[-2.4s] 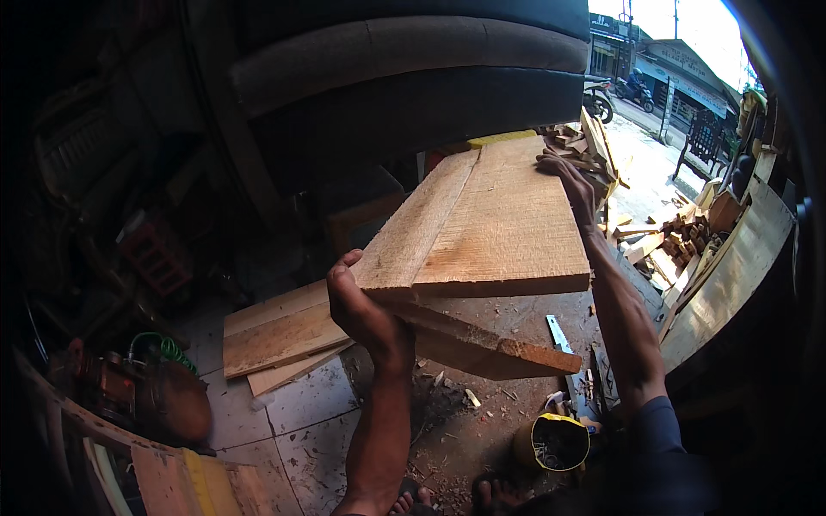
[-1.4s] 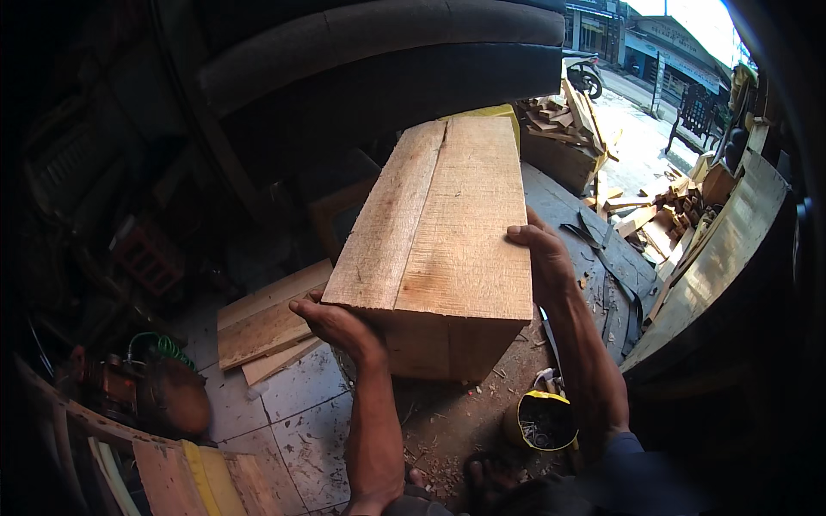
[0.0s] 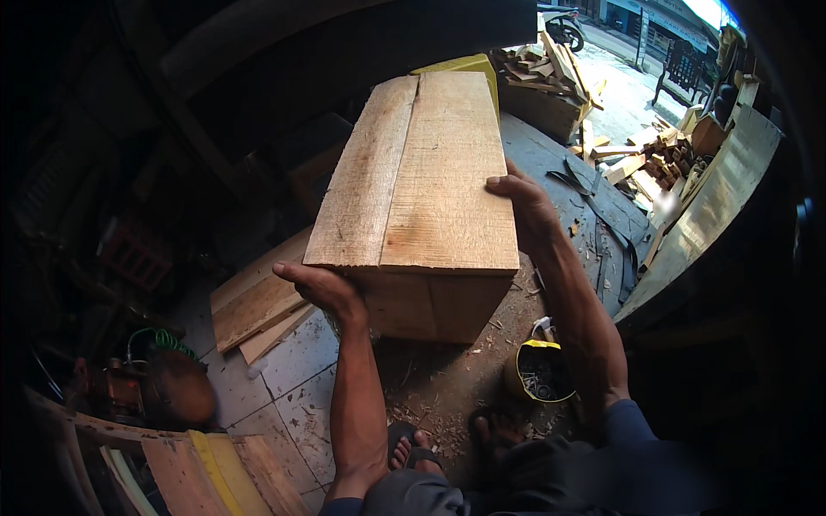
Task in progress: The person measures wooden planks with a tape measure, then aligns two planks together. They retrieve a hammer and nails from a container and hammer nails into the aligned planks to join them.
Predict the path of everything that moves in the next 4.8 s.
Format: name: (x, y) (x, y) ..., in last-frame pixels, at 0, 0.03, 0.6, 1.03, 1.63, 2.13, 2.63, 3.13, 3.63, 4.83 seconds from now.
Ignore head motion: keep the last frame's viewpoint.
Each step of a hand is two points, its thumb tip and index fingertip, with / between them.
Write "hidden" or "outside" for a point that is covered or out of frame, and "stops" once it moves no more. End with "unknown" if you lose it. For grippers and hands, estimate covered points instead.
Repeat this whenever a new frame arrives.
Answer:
wide wooden panel with split seam: (423, 165) (422, 167) (416, 260) (436, 201) (438, 172) (469, 157) (469, 156) (466, 149) (446, 158) (448, 157)
wooden panel of two joined planks: (429, 307) (428, 308) (425, 318) (421, 336) (448, 330) (437, 321) (480, 306) (494, 290) (479, 293) (480, 296)
left hand: (275, 265)/(304, 250) (275, 266)/(304, 250) (287, 275)/(323, 250) (273, 250)/(304, 252) (309, 260)/(337, 257) (344, 249)/(354, 266) (402, 268)/(410, 270) (416, 268)/(425, 261) (386, 275)/(393, 253) (387, 275)/(388, 256)
right hand: (493, 183)/(477, 155) (492, 182)/(477, 155) (489, 263)/(482, 243) (518, 227)/(517, 193) (551, 212)/(553, 169) (580, 187)/(577, 156) (580, 159)/(564, 127) (573, 132)/(552, 108) (552, 163)/(533, 129) (560, 177)/(531, 165)

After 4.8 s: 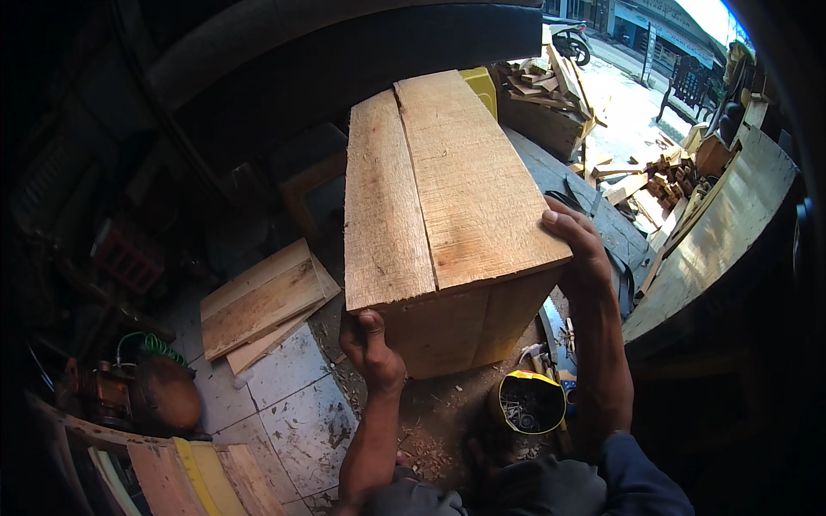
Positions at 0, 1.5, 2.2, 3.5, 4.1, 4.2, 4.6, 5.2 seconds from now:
pink and teal tape measure: hidden hidden hidden hidden (344, 508) (344, 492) (353, 445) (425, 396)
left hand: (362, 313)/(365, 290) (393, 314)/(365, 285) (362, 278)/(368, 246) outside (330, 498)/(325, 498) (331, 481)/(326, 482) (330, 423)/(350, 427) (402, 401)/(411, 396)
right hand: (549, 215)/(520, 199) (566, 214)/(541, 200) (598, 206)/(597, 190) (638, 240)/(643, 229) (625, 262)/(624, 247) (628, 269)/(626, 253) (513, 354)/(512, 342) (421, 424)/(430, 378)

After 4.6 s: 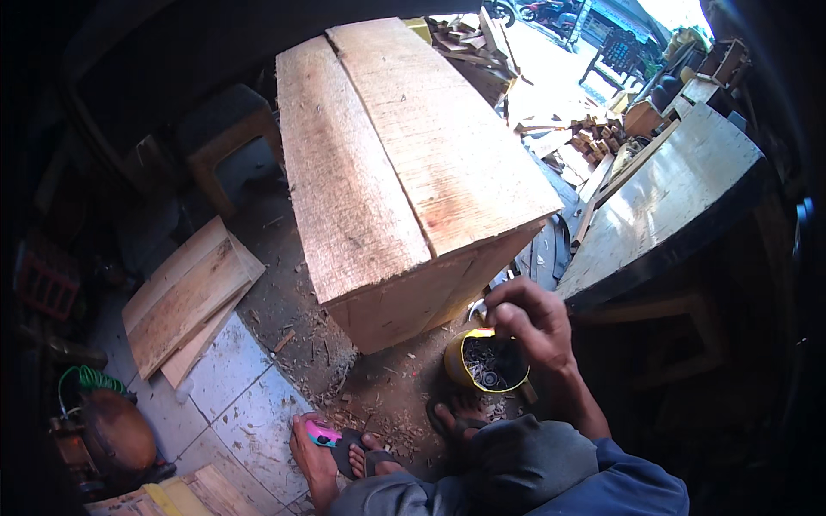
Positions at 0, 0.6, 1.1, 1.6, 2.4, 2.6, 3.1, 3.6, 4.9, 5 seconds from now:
pink and teal tape measure: (323, 435) (403, 375) (415, 401) (588, 418) (564, 243) (557, 213) (556, 243) (571, 325) (565, 329) (564, 329)
left hand: (293, 416)/(314, 416) (379, 384)/(384, 376) (402, 398)/(389, 390) (116, 202)/(145, 234) (502, 246)/(493, 171) (506, 242)/(495, 171) unknown
right hand: (503, 320)/(495, 308) (409, 408)/(403, 354) (424, 423)/(402, 376) (545, 424)/(537, 395) (546, 201)/(529, 229) (536, 187)/(524, 194) (538, 229)/(525, 228) (559, 270)/(543, 308) stops

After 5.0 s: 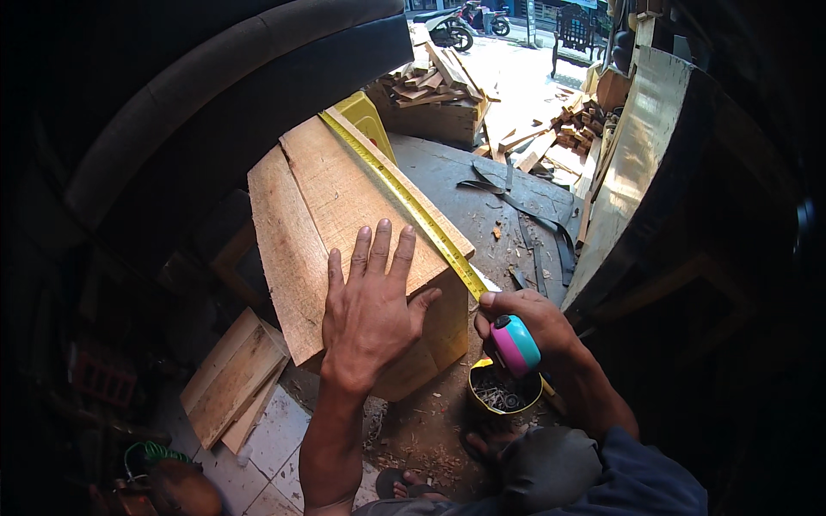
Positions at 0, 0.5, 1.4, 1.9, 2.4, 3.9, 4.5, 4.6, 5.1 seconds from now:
pink and teal tape measure: (514, 344) (523, 316) (495, 350) (490, 354) (493, 319) (491, 326) (502, 320) (504, 315) (503, 311)
right hand: (485, 294)/(480, 333) (524, 268)/(510, 298) (493, 324)/(499, 346) (485, 329)/(495, 347) (463, 289)/(458, 254) (465, 290)/(459, 264) (483, 276)/(475, 254) (486, 270)/(481, 248) (490, 265)/(485, 244)

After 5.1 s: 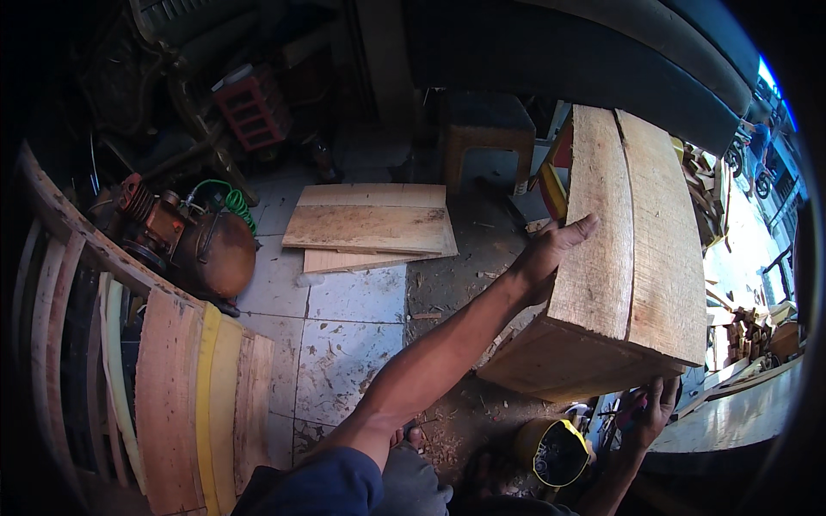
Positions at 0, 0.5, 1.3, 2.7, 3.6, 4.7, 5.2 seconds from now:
pink and teal tape measure: (630, 410) (626, 409) (626, 414) (613, 413) (608, 414) stops
left hand: (593, 212)/(612, 226) (583, 212)/(600, 224) (584, 218)/(601, 229) (585, 214)/(601, 224) (581, 212)/(599, 224) (580, 211)/(600, 224) (558, 206)/(577, 212)
right hand: (661, 374)/(668, 355) (652, 376)/(656, 358) (651, 383)/(652, 367) (639, 382)/(631, 375) (638, 380)/(628, 372) (634, 383)/(627, 368) (627, 383)/(623, 367)

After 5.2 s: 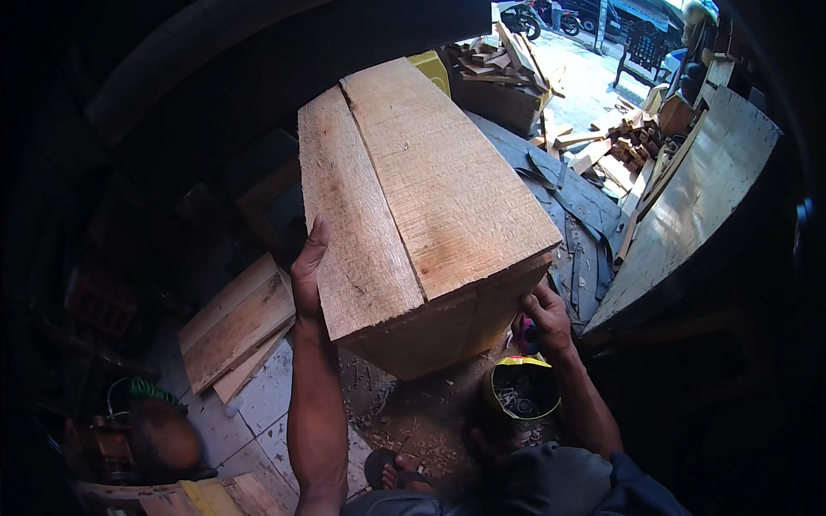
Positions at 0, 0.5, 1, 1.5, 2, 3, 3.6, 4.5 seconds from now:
wooden panel of two joined planks: (445, 325) (446, 326) (445, 326) (445, 326) (447, 326) (474, 328) stops
pink and teal tape measure: (525, 332) (525, 333) (526, 333) (525, 333) (527, 335) (557, 394) (581, 404) (577, 288)
left hand: (314, 221)/(345, 204) (315, 221)/(349, 204) (314, 221)/(347, 204) (312, 221)/(346, 204) (313, 221)/(347, 203) (550, 418)/(520, 409) (478, 266)/(436, 182) (482, 283)/(497, 226)
right hand: (523, 296)/(511, 284) (522, 297)/(510, 283) (521, 297)/(509, 284) (517, 297)/(507, 292) (521, 296)/(511, 285) (589, 385)/(527, 327) (560, 326)/(545, 368) (535, 232)/(524, 257)

